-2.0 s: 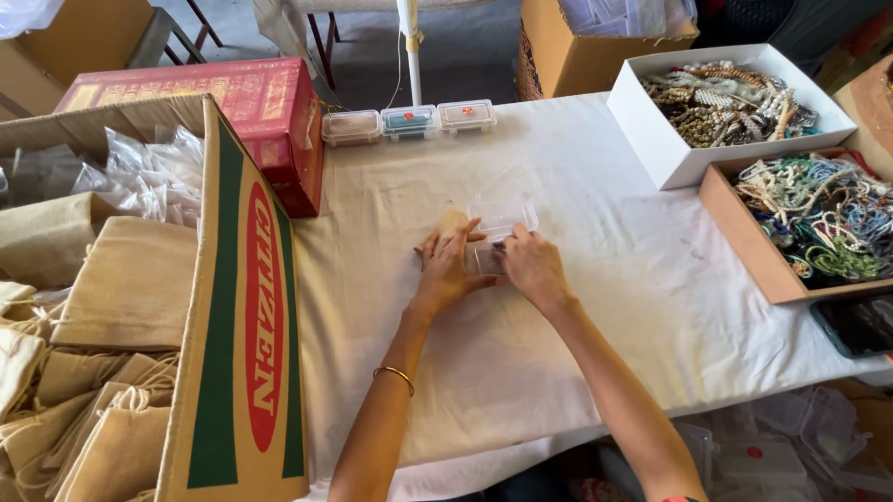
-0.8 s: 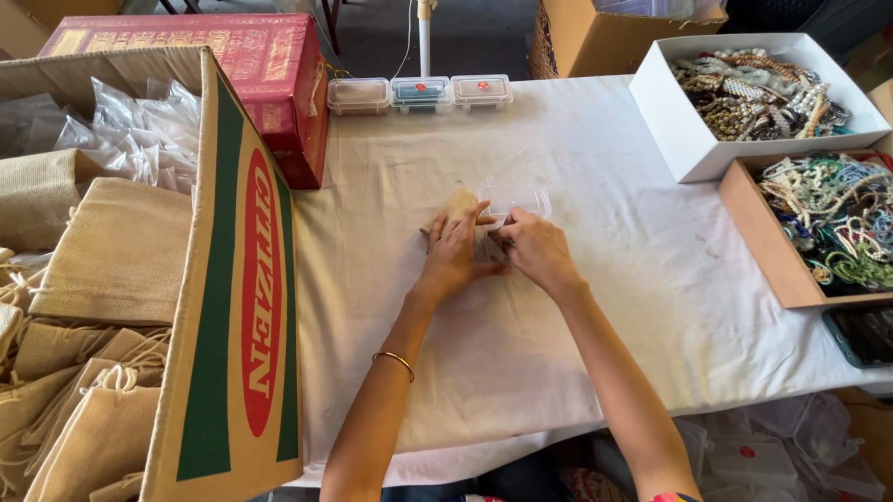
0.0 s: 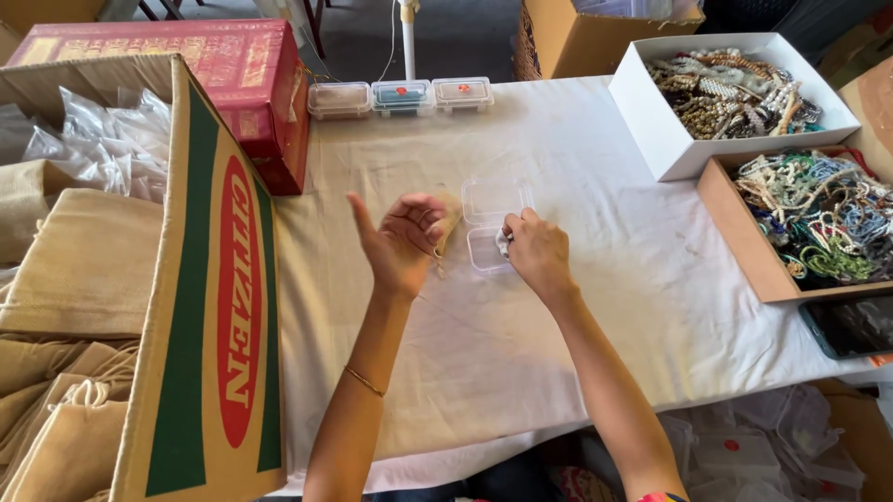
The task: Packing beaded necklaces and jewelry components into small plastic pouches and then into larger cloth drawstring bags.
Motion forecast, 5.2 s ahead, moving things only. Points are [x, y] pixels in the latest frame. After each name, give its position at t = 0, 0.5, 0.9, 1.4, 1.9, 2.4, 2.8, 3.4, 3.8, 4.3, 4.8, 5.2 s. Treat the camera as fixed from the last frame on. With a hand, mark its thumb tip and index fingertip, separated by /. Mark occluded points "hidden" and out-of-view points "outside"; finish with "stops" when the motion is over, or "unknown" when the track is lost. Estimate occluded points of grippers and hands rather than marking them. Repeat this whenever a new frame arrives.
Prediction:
left hand: [440, 209]/[460, 204] [502, 273]/[489, 216] [499, 268]/[482, 206] [493, 274]/[487, 229] [495, 278]/[484, 223] [498, 280]/[476, 214] [498, 278]/[470, 206] stops
right hand: [516, 236]/[509, 232] [505, 239]/[497, 235] [492, 253]/[481, 250] [498, 259]/[483, 255] [488, 260]/[476, 257] [502, 237]/[502, 235] [505, 244]/[517, 240] [510, 240]/[509, 234] [488, 238]/[491, 228] [503, 246]/[499, 254] [501, 223]/[510, 211] [486, 246]/[486, 237]

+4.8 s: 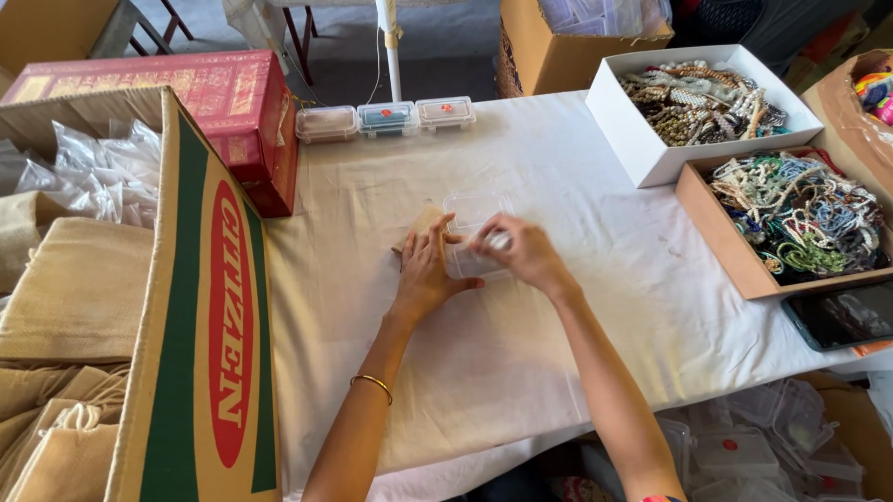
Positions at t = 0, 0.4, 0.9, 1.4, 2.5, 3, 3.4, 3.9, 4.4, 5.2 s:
small tan drawstring pouch: [423, 224] [423, 224] [423, 224] [423, 224] [423, 224] [423, 224] [430, 218] [462, 227] [491, 242] [479, 250]
crumpled white wiping cloth: [497, 241] [475, 251] [494, 249] [492, 250] [494, 247] [535, 248] [528, 251] [531, 251] [534, 252] [525, 255]
left hand: [487, 289]/[450, 213] [486, 288]/[452, 215] [513, 441]/[544, 339] outside/[616, 469] [479, 282]/[453, 221] [477, 278]/[455, 227] [437, 251]/[427, 223] [446, 230]/[438, 208] [487, 242]/[476, 225] [465, 239]/[460, 234]
right hand: [485, 234]/[494, 222] [473, 256]/[473, 248] [495, 247]/[502, 240] [493, 247]/[499, 240] [501, 241]/[494, 249] [511, 240]/[519, 221] [512, 243]/[513, 227] [498, 240]/[515, 220] [515, 231]/[507, 209] [503, 241]/[506, 236]

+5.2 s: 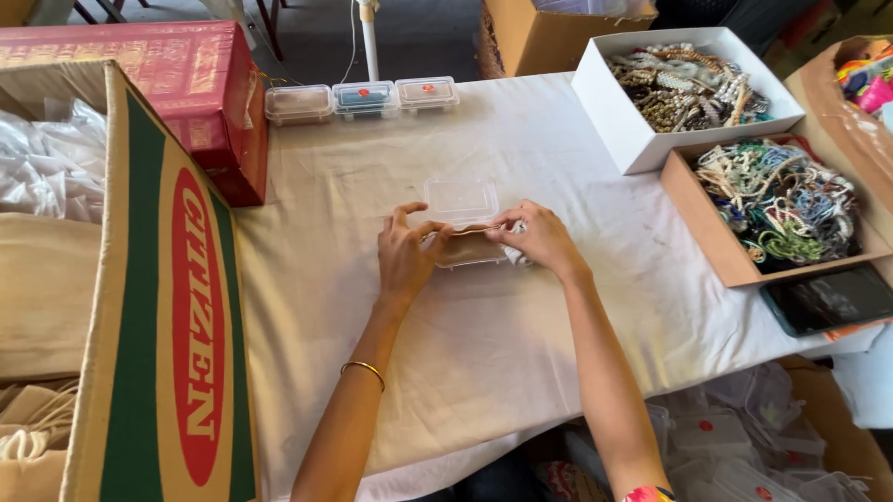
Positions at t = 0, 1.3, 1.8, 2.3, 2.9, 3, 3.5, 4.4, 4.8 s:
clear plastic hinged box: [465, 226] [470, 229] [475, 229] [475, 245] stops
crumpled white wiping cloth: [515, 250] [522, 253] [522, 252] [531, 252] [530, 249] [527, 249] [527, 250] [524, 247] [536, 261]
left hand: [454, 234]/[448, 227] [443, 237]/[424, 219] [442, 238]/[427, 215] [434, 218]/[436, 221] [439, 234]/[435, 223] [437, 234]/[435, 223] [442, 234]/[446, 222] [458, 269]/[452, 229] [459, 271]/[453, 228]
right hand: [493, 235]/[496, 229] [494, 239]/[503, 215] [493, 241]/[510, 205] [507, 231]/[508, 218] [500, 228]/[501, 216] [499, 225]/[500, 212] [497, 230]/[496, 213] [495, 227]/[495, 213] [497, 264]/[492, 213]

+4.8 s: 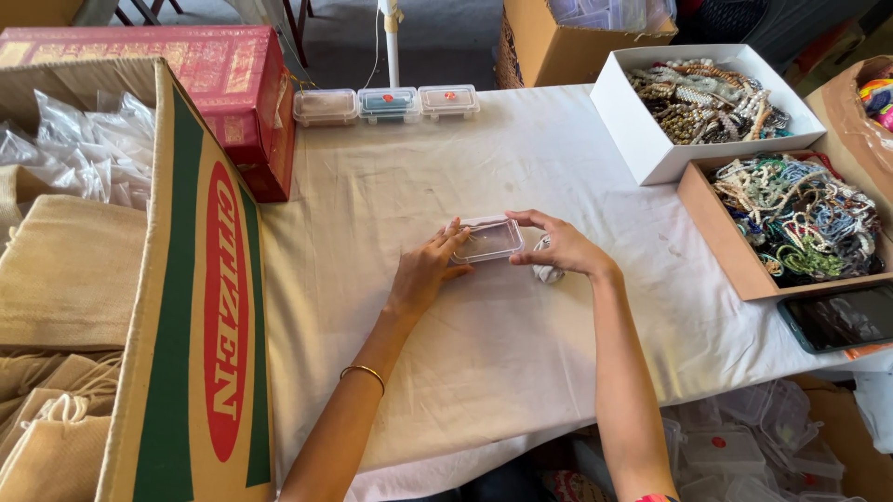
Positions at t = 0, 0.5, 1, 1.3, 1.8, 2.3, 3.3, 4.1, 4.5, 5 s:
clear plastic hinged box: [487, 241] [487, 242] [486, 240] [487, 242] [483, 243] [466, 247] [477, 244] [487, 243] [478, 244] [486, 246]
crumpled white wiping cloth: [547, 264] [544, 266] [543, 265] [542, 265] [494, 217] [471, 241] [456, 237] [458, 240] [494, 231] [477, 253]
left hand: [470, 271]/[466, 229] [475, 269]/[463, 232] [473, 267]/[464, 232] [472, 270]/[465, 231] [475, 265]/[461, 232] [474, 267]/[439, 212] stops
right hand: [509, 265]/[505, 216] [510, 272]/[507, 216] [509, 272]/[507, 216] [509, 273]/[507, 218] [513, 217]/[507, 210] [472, 258]/[468, 244] [453, 269]/[456, 230] [463, 260]/[460, 236] [498, 244]/[494, 227] [486, 275]/[480, 256]

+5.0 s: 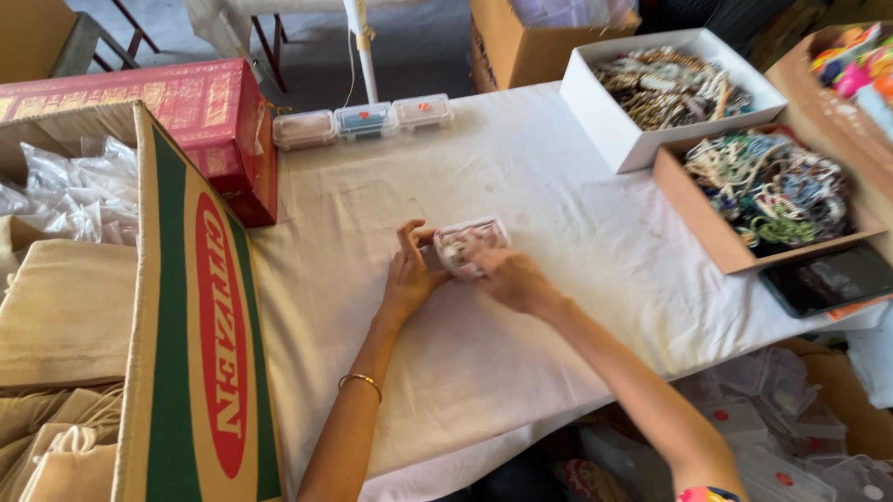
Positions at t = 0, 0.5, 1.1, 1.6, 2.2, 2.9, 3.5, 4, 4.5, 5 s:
clear plastic hinged box: [470, 245] [465, 243] [464, 244] [469, 251] [467, 251] [481, 236] [483, 224] [499, 167] [483, 133] [485, 110]
crumpled white wiping cloth: [462, 254] [445, 238] [449, 232] [476, 226] [474, 229] [512, 231] [517, 232] [542, 220] [530, 228] [528, 228]
left hand: [459, 271]/[420, 221] [463, 271]/[425, 224] [466, 271]/[424, 223] [470, 275]/[427, 227] [470, 274]/[426, 226] [470, 272]/[455, 234] [460, 263]/[472, 233] [486, 198]/[496, 171] [488, 166]/[485, 147] [503, 150]/[491, 120]
right hand: [473, 273]/[466, 256] [453, 253]/[447, 230] [460, 248]/[442, 236] [480, 242]/[478, 226] [478, 243]/[475, 223] [520, 245]/[515, 229] [522, 243]/[503, 219] [543, 228]/[535, 206] [530, 240]/[520, 215] [530, 240]/[522, 214]

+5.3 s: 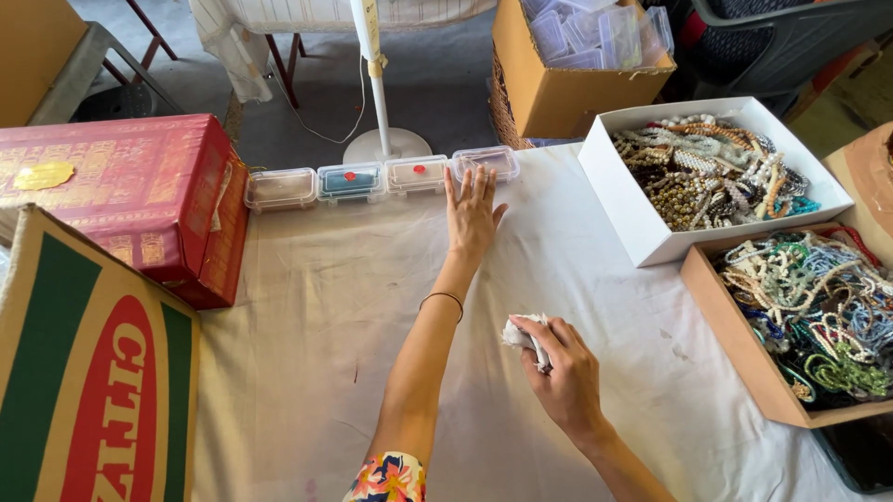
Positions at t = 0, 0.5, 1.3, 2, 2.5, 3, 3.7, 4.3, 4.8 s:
crumpled white wiping cloth: [525, 335] [526, 336] [541, 317] [465, 368] [467, 371] [463, 371] [464, 381] stops
left hand: [507, 204]/[492, 168] [504, 202]/[490, 169] [505, 371]/[480, 304] [460, 379]/[455, 352] [462, 384]/[455, 355] [459, 385]/[457, 353] [456, 392]/[457, 359] stops
right hand: [528, 348]/[518, 317] [530, 348]/[520, 319] [531, 322]/[564, 302] unknown

